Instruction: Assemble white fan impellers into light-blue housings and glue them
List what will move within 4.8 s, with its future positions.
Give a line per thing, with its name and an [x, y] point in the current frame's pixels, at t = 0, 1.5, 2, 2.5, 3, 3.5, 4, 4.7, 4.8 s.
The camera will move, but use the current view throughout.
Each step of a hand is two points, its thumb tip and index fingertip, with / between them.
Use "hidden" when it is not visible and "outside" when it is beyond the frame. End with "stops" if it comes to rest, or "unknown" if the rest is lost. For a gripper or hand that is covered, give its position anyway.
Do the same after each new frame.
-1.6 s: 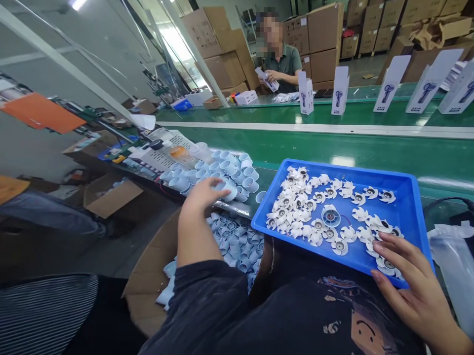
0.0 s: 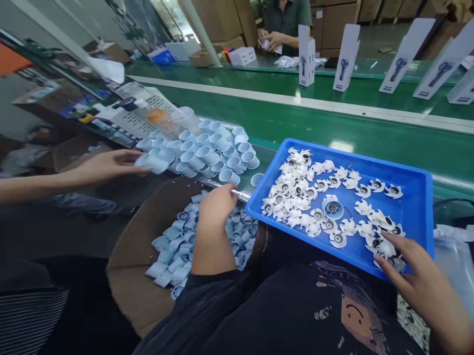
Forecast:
light-blue housing: hidden hidden [211, 220] [280, 252] [350, 283] [344, 259] [334, 264] [344, 247] [343, 279]
white fan impeller: hidden hidden hidden [338, 230] [361, 237] [370, 269] [342, 264] hidden hidden
left hand: [235, 193]/[239, 185] [230, 223]/[225, 223] [236, 206]/[237, 203] [264, 276]/[296, 244] [345, 317]/[363, 269] [358, 282]/[360, 246] [352, 301]/[349, 269] [354, 252]/[351, 228] [365, 291]/[359, 263]

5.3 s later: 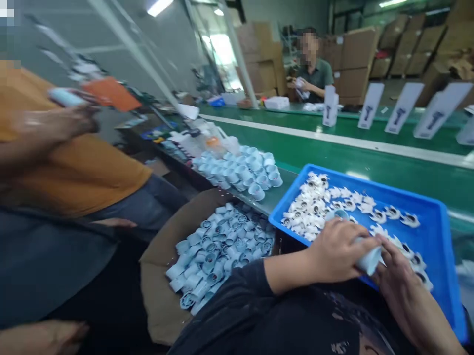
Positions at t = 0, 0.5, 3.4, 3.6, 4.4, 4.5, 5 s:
light-blue housing: [368, 255] [385, 278] hidden hidden hidden hidden hidden
light-blue housing: hidden hidden hidden [279, 263] [351, 270] [350, 275] [351, 277]
white fan impeller: hidden hidden [381, 268] [357, 259] [378, 279] [365, 283] hidden
left hand: [375, 271]/[379, 243] [377, 285]/[389, 264] unknown

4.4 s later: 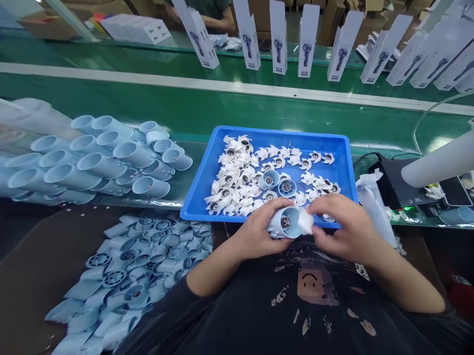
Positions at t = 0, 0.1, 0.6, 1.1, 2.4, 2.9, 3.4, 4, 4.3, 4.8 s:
light-blue housing: [285, 223] [286, 227] [285, 229] [293, 248] [303, 211] hidden hidden [163, 174] [120, 166] [115, 166]
white fan impeller: [305, 221] [296, 230] hidden hidden hidden [294, 197] [329, 202] [324, 200] stops
left hand: [293, 239]/[296, 204] [298, 243]/[299, 208] [297, 242]/[296, 218] [315, 256]/[310, 230] [295, 218]/[316, 201] unknown
right hand: [313, 220]/[304, 214] [306, 229]/[296, 224] [290, 231]/[289, 230] [299, 238]/[304, 243] [318, 187]/[290, 192] [294, 180]/[281, 188] [327, 188]/[317, 193] [325, 187]/[320, 190] [326, 189]/[320, 192] [325, 187]/[316, 192]

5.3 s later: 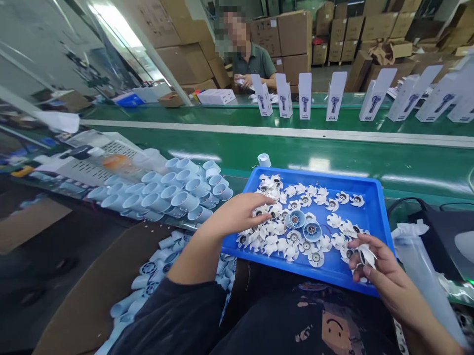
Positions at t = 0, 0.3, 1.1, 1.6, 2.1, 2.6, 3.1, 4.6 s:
light-blue housing with white impeller: [264, 160] [264, 160] [300, 179] [352, 224] [295, 164] [311, 167] stops
light-blue housing: [294, 219] [294, 219] [294, 219] [294, 219] [294, 219] [294, 221] [302, 230] [371, 296]
white glue dispenser with green cap: [466, 245] [466, 245] [466, 245] [466, 245] [466, 245] [466, 245] outside outside
left hand: [270, 216]/[274, 207] [274, 179]/[274, 177] [301, 187]/[307, 164] [331, 228]/[343, 201] [298, 160]/[295, 152] [287, 232]/[295, 213] [289, 239]/[292, 207] [380, 304]/[383, 283]
right hand: [362, 260]/[355, 237] [357, 261]/[343, 245] [341, 256]/[332, 241] [360, 242]/[342, 213] [339, 279]/[328, 254] [355, 279]/[341, 263] outside unknown

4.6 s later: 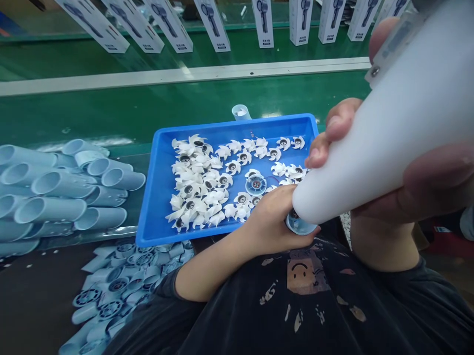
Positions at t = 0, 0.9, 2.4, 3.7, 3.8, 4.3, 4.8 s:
light-blue housing: [300, 221] [198, 178] [249, 206] [287, 99] stops
light-blue housing: [256, 184] [256, 184] [256, 184] [256, 185] [255, 186] [219, 215] [294, 229]
white glue dispenser with green cap: [393, 123] [412, 138] [412, 138] [425, 131] [425, 131] [423, 147] [409, 117]
white fan impeller: hidden hidden [248, 205] [288, 94] stops
left hand: [313, 223]/[315, 206] [217, 188]/[205, 161] [268, 205]/[259, 190] [242, 192]/[260, 172] [244, 200]/[257, 181] [248, 227]/[244, 184] [319, 233]/[306, 216]

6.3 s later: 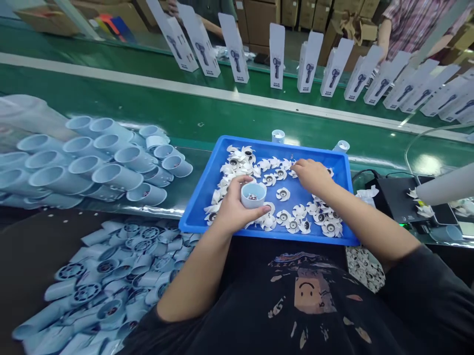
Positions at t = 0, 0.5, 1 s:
light-blue housing: [253, 195] [260, 201] [268, 213]
white fan impeller: hidden [298, 163] [279, 207]
left hand: [270, 207]/[252, 183] [269, 208]/[266, 189] [274, 221]/[273, 195]
right hand: [298, 176]/[294, 174] [294, 175]/[295, 168] [280, 208]/[272, 201]

